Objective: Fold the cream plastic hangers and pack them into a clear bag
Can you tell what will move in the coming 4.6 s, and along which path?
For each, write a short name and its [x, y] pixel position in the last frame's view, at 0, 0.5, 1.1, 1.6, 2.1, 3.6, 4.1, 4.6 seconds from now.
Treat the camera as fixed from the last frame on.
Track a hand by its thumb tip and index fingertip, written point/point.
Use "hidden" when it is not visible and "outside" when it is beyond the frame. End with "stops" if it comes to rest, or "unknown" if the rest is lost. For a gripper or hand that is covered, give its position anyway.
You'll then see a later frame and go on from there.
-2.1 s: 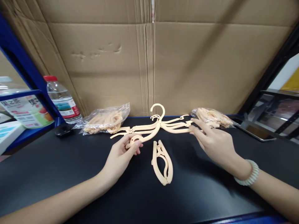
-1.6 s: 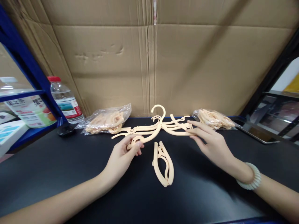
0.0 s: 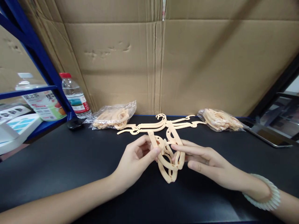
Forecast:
cream plastic folding hanger: [167, 165] [167, 165] [167, 165] [167, 165] [165, 153] [160, 150] stops
cream plastic folding hanger: [169, 151] [170, 153] [170, 155] [171, 155] [184, 151] [179, 151] stops
left hand: [164, 148]/[161, 149] [166, 153]/[169, 149] [165, 150]/[163, 147] [162, 150]/[160, 137] [167, 186]/[173, 168] [150, 147]/[155, 144] [149, 148]/[154, 145] [148, 148]/[153, 144]
right hand: [189, 165]/[173, 147] [187, 172]/[172, 149] [188, 168]/[177, 166] [187, 168]/[171, 153] [185, 150]/[178, 145] [197, 129]/[192, 122] [194, 134]/[188, 131] [192, 135]/[193, 137]

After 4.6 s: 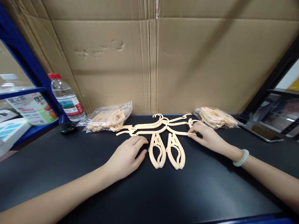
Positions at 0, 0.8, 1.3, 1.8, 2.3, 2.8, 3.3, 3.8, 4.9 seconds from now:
cream plastic folding hanger: [166, 127] [169, 124] [179, 107] [170, 118] [164, 120] [164, 121] [166, 121] [166, 126] [167, 158]
left hand: [144, 150]/[149, 146] [144, 149]/[147, 143] [143, 145]/[145, 140] [144, 141]/[139, 123] [145, 142]/[146, 132] [145, 141]/[145, 131] [144, 141]/[145, 131] [141, 134]/[137, 126] [159, 154]/[159, 143]
right hand: [189, 134]/[189, 136] [195, 127]/[188, 125] [203, 120]/[199, 119] [199, 124]/[196, 123] [194, 128]/[192, 126] [196, 129]/[191, 132] [195, 130]/[194, 131] [197, 128]/[190, 122] [185, 167]/[168, 155]

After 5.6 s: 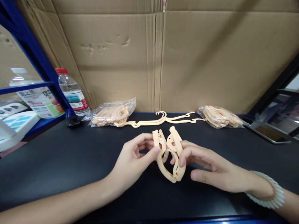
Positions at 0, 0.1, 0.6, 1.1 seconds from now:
cream plastic folding hanger: [169, 156] [169, 156] [171, 159] [196, 138]
left hand: [163, 148]/[162, 142] [162, 148]/[162, 142] [166, 154]/[168, 143] [159, 153]/[165, 140]
right hand: [189, 175]/[181, 171] [188, 177]/[180, 171] [190, 181]/[170, 163] [193, 137]/[189, 138]

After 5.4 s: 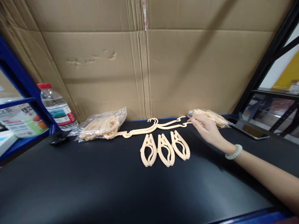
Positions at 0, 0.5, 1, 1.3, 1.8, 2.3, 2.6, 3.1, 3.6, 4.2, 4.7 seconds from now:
cream plastic folding hanger: [156, 126] [156, 126] [159, 128] [161, 126] [166, 109] [160, 126] [156, 128] [157, 128] [155, 128] [160, 147] [160, 165]
right hand: [192, 120]/[189, 123] [185, 131]/[178, 124] [182, 131]/[178, 128] [181, 130]/[183, 132] [191, 124]/[191, 126] [191, 128]/[190, 131] [189, 130]/[187, 132] [190, 129]/[185, 127] [192, 131]/[180, 127] [189, 130]/[185, 127] [176, 156]/[172, 154]

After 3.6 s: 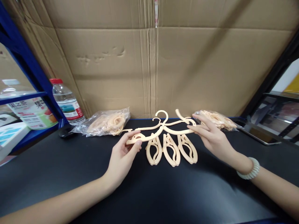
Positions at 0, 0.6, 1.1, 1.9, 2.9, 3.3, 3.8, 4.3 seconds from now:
cream plastic folding hanger: [163, 126] [168, 146] [168, 164] [170, 165] [170, 175] [197, 133] [202, 146] [201, 145]
left hand: [143, 139]/[141, 132] [144, 142]/[141, 134] [156, 151]/[152, 138] [159, 155]/[156, 141] [165, 167]/[162, 158] [160, 167]/[162, 149] [161, 180]/[171, 162] [169, 197]/[174, 161]
right hand: [200, 131]/[188, 127] [198, 130]/[193, 127] [186, 156]/[180, 153] [187, 176]/[170, 156] [187, 195]/[168, 180] [199, 131]/[190, 128] [197, 148]/[192, 137] [177, 166]/[172, 144]

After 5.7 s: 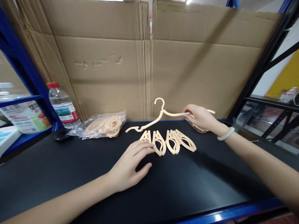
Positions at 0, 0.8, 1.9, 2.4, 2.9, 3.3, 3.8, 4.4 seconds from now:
cream plastic folding hanger: [163, 111] [163, 125] [159, 127] [160, 131] [164, 155] [163, 164] [161, 161] [162, 163]
left hand: [148, 162]/[157, 152] [145, 145]/[136, 127] [140, 141]/[140, 136] [138, 140]/[138, 135] [143, 142]/[137, 133] [155, 154]/[150, 142] [152, 153]/[150, 140] [156, 157]/[154, 144]
right hand: [185, 114]/[184, 115] [186, 133]/[183, 134] [190, 132]/[181, 128] [187, 132]/[182, 130] [184, 138]/[181, 135] [173, 160]/[173, 156] [173, 173]/[159, 158] [174, 184]/[160, 166]

